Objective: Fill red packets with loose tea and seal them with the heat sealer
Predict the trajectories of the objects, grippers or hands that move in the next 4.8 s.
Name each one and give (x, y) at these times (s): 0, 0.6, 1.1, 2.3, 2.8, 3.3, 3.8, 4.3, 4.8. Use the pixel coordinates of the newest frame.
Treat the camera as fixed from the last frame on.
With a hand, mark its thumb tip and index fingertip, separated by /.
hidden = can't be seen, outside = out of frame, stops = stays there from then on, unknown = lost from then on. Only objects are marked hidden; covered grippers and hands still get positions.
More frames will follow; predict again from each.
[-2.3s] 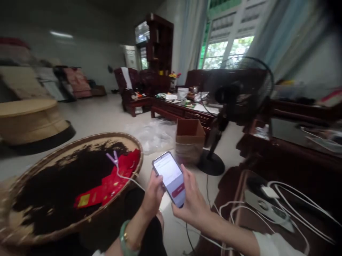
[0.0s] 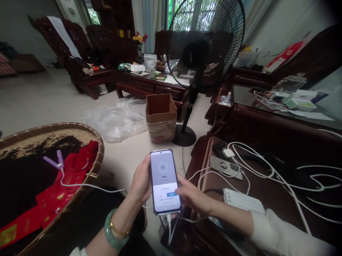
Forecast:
smartphone with lit screen: (165, 181) (164, 181) (165, 181) (166, 188) stops
white phone charging cable: (170, 228) (169, 229) (170, 228) (170, 237) (170, 237) (170, 237) (170, 237) (169, 235) (170, 234)
left hand: (153, 153)/(159, 157) (153, 153)/(159, 157) (154, 153)/(159, 156) (161, 162)/(160, 155) (157, 162)/(162, 155) (157, 162)/(161, 154) (161, 173)/(164, 158) (170, 183)/(166, 161) (170, 180)/(165, 160)
right hand: (173, 193)/(163, 177) (169, 200)/(161, 179) (173, 199)/(162, 177) (173, 186)/(163, 171) (172, 183)/(165, 171) (172, 183)/(165, 170) (172, 189)/(164, 171) (174, 195)/(164, 173) (176, 197)/(165, 171)

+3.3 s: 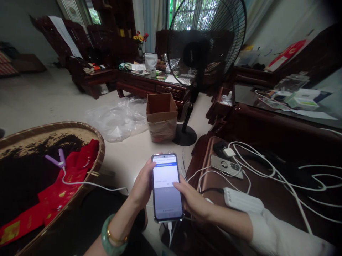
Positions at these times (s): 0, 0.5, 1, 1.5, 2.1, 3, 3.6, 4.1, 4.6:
left hand: (158, 160)/(162, 153) (161, 171)/(165, 157) (171, 181)/(166, 160) (170, 178)/(166, 159) (161, 168)/(163, 155) (163, 173)/(165, 157) (160, 172)/(163, 155) (162, 169)/(163, 156) (159, 163)/(161, 159)
right hand: (172, 181)/(165, 168) (172, 187)/(164, 170) (174, 193)/(164, 172) (176, 195)/(165, 170) (170, 207)/(163, 172) (168, 187)/(165, 171) (172, 194)/(164, 176) (172, 190)/(164, 173) (172, 189)/(163, 174)

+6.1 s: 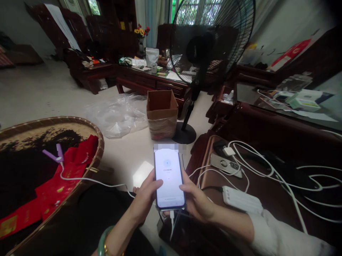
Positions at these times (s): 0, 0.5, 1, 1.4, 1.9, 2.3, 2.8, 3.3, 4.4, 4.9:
left hand: (163, 178)/(165, 164) (162, 177)/(164, 168) (161, 187)/(164, 166) (160, 193)/(163, 166) (160, 194)/(163, 164) (160, 193)/(164, 165) (161, 191)/(165, 167) (160, 193)/(164, 165) stops
right hand: (178, 185)/(169, 167) (176, 190)/(168, 168) (176, 194)/(167, 166) (177, 199)/(166, 168) (174, 198)/(166, 169) (174, 194)/(167, 169) (174, 189)/(168, 170) (173, 189)/(168, 169) (174, 191)/(168, 170) (174, 183)/(168, 169)

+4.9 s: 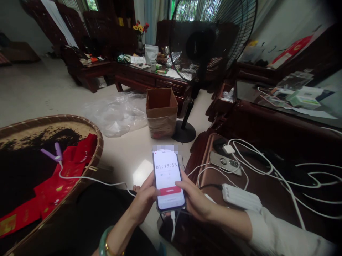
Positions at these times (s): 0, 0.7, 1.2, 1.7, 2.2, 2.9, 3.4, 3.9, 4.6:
smartphone with lit screen: (169, 178) (169, 178) (169, 178) (172, 172) (175, 168) (185, 159) stops
white phone charging cable: (174, 224) (174, 223) (174, 223) (175, 214) (176, 209) (182, 197) stops
left hand: (159, 192)/(164, 164) (159, 192)/(164, 165) (159, 191)/(165, 165) (159, 193)/(165, 166) (165, 200)/(169, 170) (161, 196)/(164, 172) (155, 212)/(160, 200) (159, 239)/(162, 225) (161, 235)/(162, 224)
right hand: (173, 181)/(168, 168) (173, 175)/(168, 166) (174, 179)/(168, 167) (178, 173)/(173, 161) (180, 170)/(176, 158) (193, 155)/(179, 153) (194, 155)/(181, 151) (195, 153)/(185, 147) (195, 154)/(184, 148)

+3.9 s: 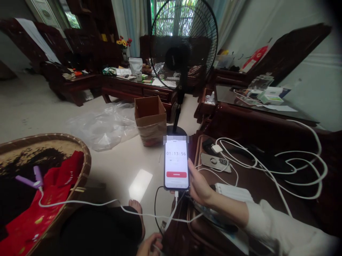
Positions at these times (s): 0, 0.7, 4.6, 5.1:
right hand: (184, 158)/(175, 154) (184, 159)/(175, 154) outside (36, 252)/(23, 249)

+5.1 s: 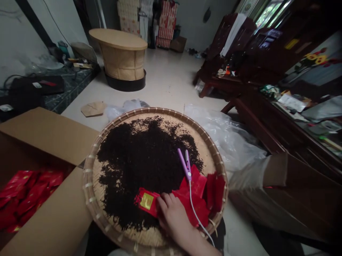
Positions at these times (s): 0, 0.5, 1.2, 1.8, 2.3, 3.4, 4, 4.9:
stack of red packets with gold label: (152, 203) (151, 201) (161, 216) (150, 213) (153, 229) (156, 251) (154, 241) (154, 241)
red packet with silver lining: hidden hidden hidden hidden hidden (159, 223) (148, 218) (141, 195)
right hand: (160, 216)/(156, 200) (161, 211)/(159, 212) (171, 201)/(168, 188) (163, 200)/(161, 196) (160, 241)/(157, 242) (151, 233)/(146, 230) outside/(151, 246) (159, 198)/(157, 181)

